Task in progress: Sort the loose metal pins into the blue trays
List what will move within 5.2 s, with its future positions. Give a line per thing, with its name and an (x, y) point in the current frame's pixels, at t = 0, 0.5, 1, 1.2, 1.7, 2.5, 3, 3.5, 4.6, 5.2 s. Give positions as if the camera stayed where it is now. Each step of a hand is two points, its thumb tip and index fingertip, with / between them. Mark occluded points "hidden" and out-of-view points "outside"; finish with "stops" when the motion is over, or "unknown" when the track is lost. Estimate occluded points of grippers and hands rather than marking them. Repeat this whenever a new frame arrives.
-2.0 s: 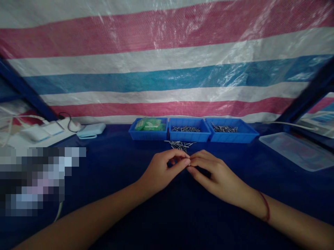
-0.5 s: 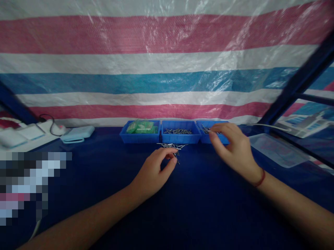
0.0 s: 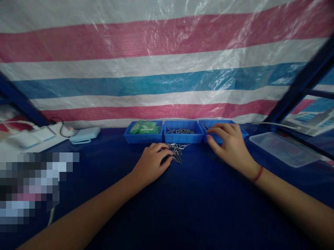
silver metal pin: hidden (178, 155) (185, 159) (184, 160) (181, 159) hidden hidden hidden hidden hidden
left hand: (171, 157)/(174, 155) (173, 155)/(173, 157) (182, 162)/(184, 161) (184, 164)/(186, 164) (181, 162)/(181, 159) (167, 158)/(167, 157) (176, 159)/(177, 160) (182, 166)/(182, 166) (183, 168)/(183, 168) (181, 165)/(179, 162)
right hand: (207, 137)/(206, 134) (192, 156)/(187, 153) (190, 158)/(187, 158) (189, 161)/(186, 160) (190, 160)/(187, 159) (226, 124)/(224, 126) (189, 159)/(186, 156) (186, 166)/(182, 164) (186, 164)/(185, 164) (185, 163)/(183, 164)

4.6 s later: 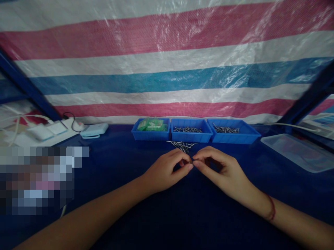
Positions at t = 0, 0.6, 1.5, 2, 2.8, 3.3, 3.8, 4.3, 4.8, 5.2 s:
silver metal pin: (192, 162) (190, 159) (189, 152) (193, 157) (192, 159) (188, 157) hidden hidden hidden hidden
left hand: (191, 167)/(191, 167) (190, 163)/(187, 160) (183, 152)/(184, 154) (192, 161)/(191, 162) (192, 162)/(192, 162) (190, 157)/(187, 158) (172, 147)/(179, 143) (180, 154)/(184, 153) (186, 155)/(188, 157) (188, 158)/(191, 159)
right hand: (196, 162)/(194, 162) (194, 161)/(191, 163) (197, 155)/(195, 149) (195, 159)/(192, 160) (195, 160)/(192, 159) (195, 161)/(191, 163) (225, 127)/(228, 125) (203, 149)/(200, 147) (196, 160)/(193, 154) (197, 158)/(196, 157)

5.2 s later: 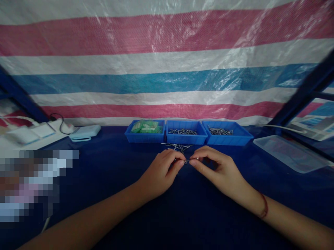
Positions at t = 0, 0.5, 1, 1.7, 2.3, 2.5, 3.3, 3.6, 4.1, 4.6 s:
left hand: (183, 162)/(185, 162) (186, 165)/(187, 164) (184, 162)/(185, 160) (178, 158)/(181, 156) (180, 165)/(180, 166) (179, 165)/(180, 166) (185, 166)/(185, 166) (186, 168)/(187, 166) (184, 165)/(184, 163) (187, 166)/(184, 164)
right hand: (192, 162)/(191, 161) (191, 162)/(191, 163) (193, 160)/(189, 159) (224, 128)/(222, 131) (197, 154)/(196, 157) (197, 154)/(195, 158) (190, 162)/(187, 162) (190, 163)/(188, 164) (190, 165)/(187, 167) (189, 167)/(185, 170)

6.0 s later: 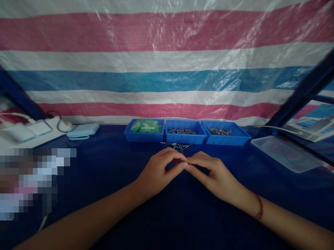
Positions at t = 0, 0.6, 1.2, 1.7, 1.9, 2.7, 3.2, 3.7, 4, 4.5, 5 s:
silver metal pin: hidden hidden hidden hidden hidden hidden (183, 160) (191, 158) (188, 157) (189, 158) (185, 158)
left hand: (185, 164)/(187, 163) (185, 165)/(187, 165) (182, 160)/(186, 159) (183, 161)/(186, 162) (176, 156)/(180, 142) (179, 162)/(178, 156) (180, 163)/(180, 159) (184, 157)/(186, 160) (182, 156)/(185, 160) (186, 161)/(189, 161) (184, 161)/(186, 159)
right hand: (187, 169)/(178, 165) (187, 171)/(182, 176) (190, 163)/(184, 162) (195, 163)/(191, 162) (211, 139)/(208, 140) (197, 152)/(195, 144) (194, 154)/(190, 152) (193, 159)/(188, 157) (194, 157)/(191, 155) (193, 160)/(190, 159) (194, 159)/(191, 159)

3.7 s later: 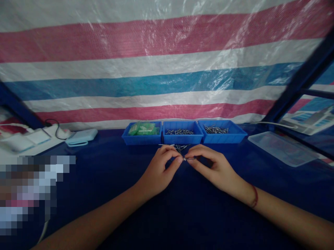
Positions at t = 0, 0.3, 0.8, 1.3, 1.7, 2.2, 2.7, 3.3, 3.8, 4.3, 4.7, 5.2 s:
silver metal pin: hidden hidden hidden hidden hidden hidden (171, 158) (178, 157) (186, 160) (186, 163) (181, 161) (191, 145)
left hand: (181, 158)/(184, 161) (180, 157)/(182, 161) (183, 161)/(186, 161) (182, 162)/(183, 160) (181, 162)/(183, 157) (168, 157)/(174, 154) (167, 157)/(167, 156) (173, 153)/(175, 162) (184, 164)/(187, 169) (185, 168)/(187, 171) (183, 165)/(182, 164) (186, 168)/(181, 163)
right hand: (190, 160)/(185, 158) (191, 157)/(188, 155) (190, 161)/(187, 160) (190, 160)/(188, 160) (191, 156)/(187, 159) (216, 129)/(217, 136) (200, 146)/(205, 156) (189, 161)/(185, 155) (189, 162)/(185, 162) (190, 162)/(188, 164) (189, 161)/(187, 162) (197, 149)/(194, 150)

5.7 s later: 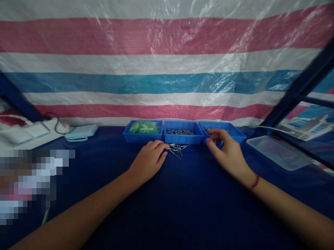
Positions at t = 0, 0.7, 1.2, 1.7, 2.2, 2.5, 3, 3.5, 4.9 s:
silver metal pin: hidden (175, 157) (175, 157) (174, 153) (185, 161) (185, 162) (181, 162) (199, 133) hidden
left hand: (167, 153)/(171, 149) (171, 155)/(171, 153) (170, 156)/(173, 155) (173, 154)/(174, 154) (184, 163)/(185, 164) (185, 165)/(187, 164) (182, 164)/(182, 163) (178, 157)/(176, 146) (183, 160)/(185, 162)
right hand: (207, 139)/(207, 132) (194, 153)/(189, 150) (193, 155)/(188, 152) (191, 157)/(186, 154) (187, 162)/(184, 162) (188, 163)/(185, 162) (188, 162)/(185, 162) (205, 137)/(201, 141) (191, 158)/(190, 156)

